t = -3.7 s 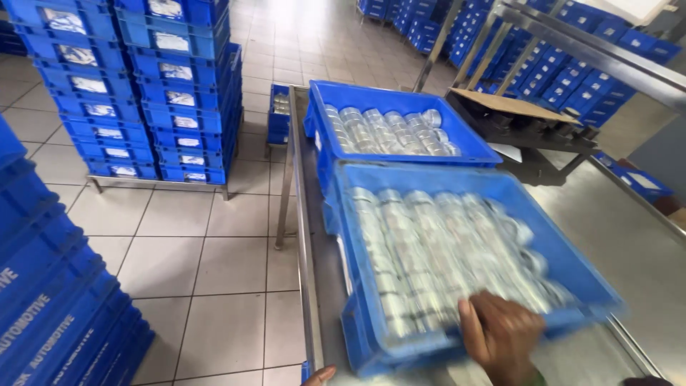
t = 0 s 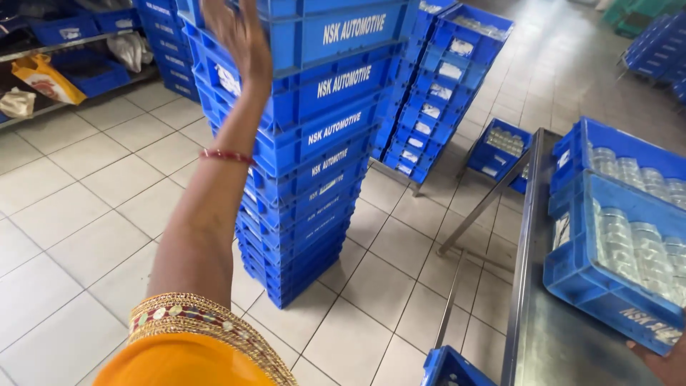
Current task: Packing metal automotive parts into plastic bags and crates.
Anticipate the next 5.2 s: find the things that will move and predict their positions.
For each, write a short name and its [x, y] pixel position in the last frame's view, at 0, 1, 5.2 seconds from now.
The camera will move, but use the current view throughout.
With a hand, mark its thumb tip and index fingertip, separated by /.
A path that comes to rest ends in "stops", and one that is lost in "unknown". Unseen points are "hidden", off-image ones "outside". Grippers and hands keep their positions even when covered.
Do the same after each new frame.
right hand: [623, 337]/[665, 311] outside/[467, 368] unknown

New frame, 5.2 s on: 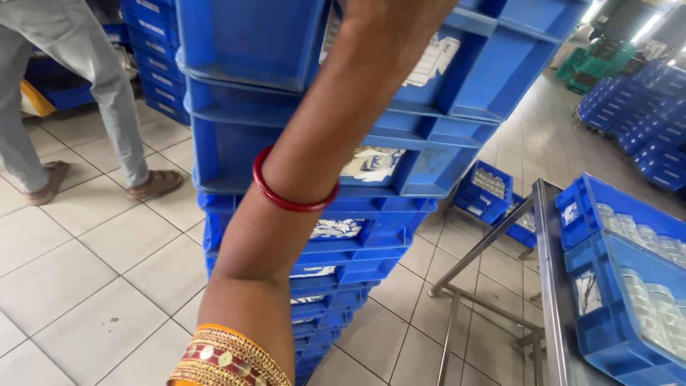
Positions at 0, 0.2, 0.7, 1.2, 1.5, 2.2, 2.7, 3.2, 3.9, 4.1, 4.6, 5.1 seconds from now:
dark blue plastic crate: hidden hidden hidden [675, 321] outside outside outside outside outside outside outside outside

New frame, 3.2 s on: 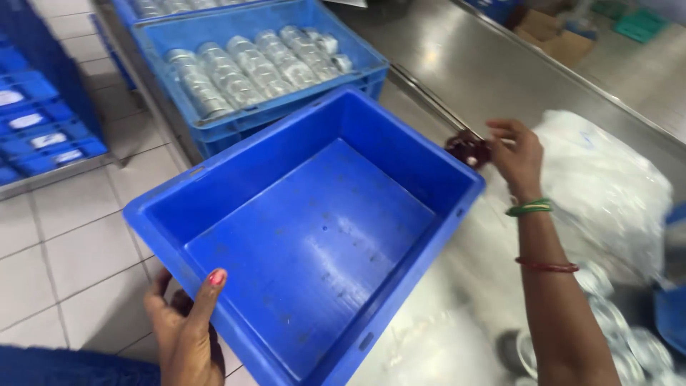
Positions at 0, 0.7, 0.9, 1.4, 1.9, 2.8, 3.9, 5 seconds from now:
dark blue plastic crate: [311, 231] [314, 213] [337, 220] [286, 248] [262, 229] [295, 241] [324, 211] [318, 218]
maroon wiping cloth: [468, 149] [494, 106] [232, 189] [365, 147] [253, 153] [404, 221] [306, 300] [258, 283]
left hand: [212, 274]/[173, 270] [196, 273]/[143, 205] [203, 316]/[145, 222] [167, 355]/[88, 251] [157, 345]/[87, 243] [196, 339]/[129, 243] [224, 351]/[196, 288] [216, 345]/[150, 291]
right hand: [485, 139]/[485, 125] [485, 147]/[489, 135] [249, 219]/[231, 199] [359, 156]/[377, 127] [269, 177]/[244, 150] [407, 231]/[412, 222] [337, 260]/[332, 238] [260, 299]/[248, 300]

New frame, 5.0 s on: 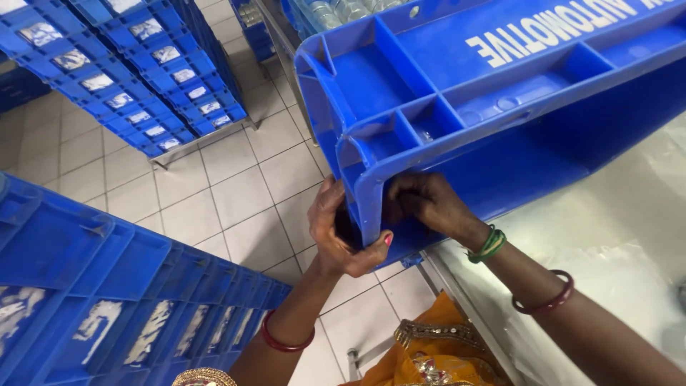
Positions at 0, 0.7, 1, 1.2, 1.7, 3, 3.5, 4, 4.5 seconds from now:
dark blue plastic crate: [493, 113] [503, 120] [533, 129] [565, 124] [550, 115] [446, 172] [470, 181] [483, 178] [486, 163]
maroon wiping cloth: [394, 206] [502, 183] [516, 177] [523, 173] [536, 167] outside [685, 164] [653, 84] hidden
left hand: [384, 232]/[348, 172] [401, 229]/[360, 160] [399, 243]/[369, 162] [411, 243]/[391, 169] [439, 236]/[414, 166] [340, 173]/[322, 148] [354, 189]/[339, 163] [373, 174]/[353, 147] [382, 157]/[375, 143]
right hand: [398, 218]/[386, 219] [524, 170]/[509, 163] [364, 171]/[376, 123] [406, 140]/[403, 116] [533, 147]/[545, 115] outside unknown

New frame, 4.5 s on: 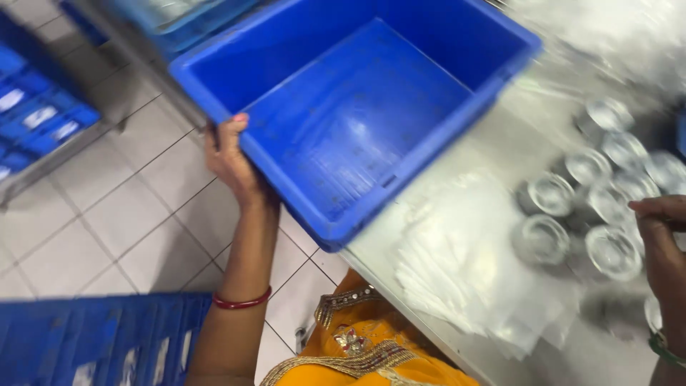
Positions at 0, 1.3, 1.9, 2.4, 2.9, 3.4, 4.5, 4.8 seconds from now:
dark blue plastic crate: [354, 107] [374, 75] stops
stack of bagged metal rings: hidden [605, 345] outside outside outside outside outside outside
bagged metal ring: hidden [572, 211] [572, 211] [572, 211] [572, 211] [560, 203] outside outside
left hand: [242, 124]/[235, 109] [571, 281]/[628, 279] [555, 302]/[605, 289] [651, 350]/[655, 312] outside [561, 239]/[554, 181] outside [650, 355]/outside
right hand: [647, 215]/[640, 219] [622, 373]/[643, 334] outside outside outside/[678, 370] outside outside outside

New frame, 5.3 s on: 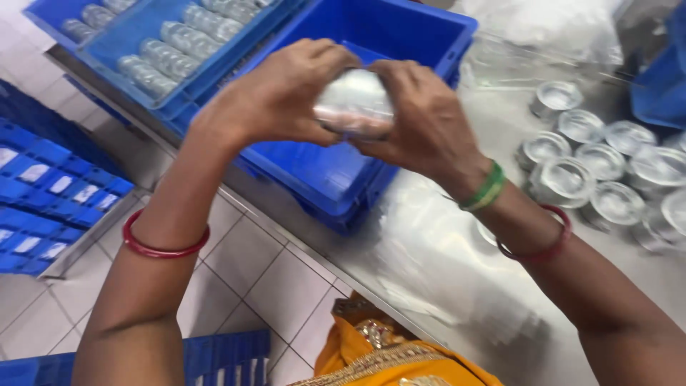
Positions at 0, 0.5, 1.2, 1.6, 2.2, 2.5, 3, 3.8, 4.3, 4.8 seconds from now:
stack of bagged metal rings: [354, 104] [329, 185] [311, 168] stops
stack of bagged metal rings: outside outside outside outside outside outside outside outside outside [652, 273]
pair of bagged metal rings: [562, 187] [562, 187] [562, 187] [574, 178] [587, 199] [618, 238] outside outside outside [649, 272]
bagged metal ring: [330, 102] [306, 129] [283, 155] stops
bagged metal ring: [615, 206] [615, 206] [615, 206] [615, 206] [615, 206] [615, 206] [615, 206] [653, 227] outside [634, 269]
left hand: [336, 133]/[357, 67] [309, 199]/[333, 171] [486, 140]/[482, 99] [563, 207]/[605, 152] [578, 227]/[618, 180] [614, 261]/[642, 221] outside [627, 208]/[680, 219] [675, 346]/outside [601, 274]/[663, 238]
right hand: [354, 137]/[375, 66] [323, 196]/[344, 175] outside [658, 229]/[680, 184] [684, 330]/outside outside outside outside outside [624, 298]/outside

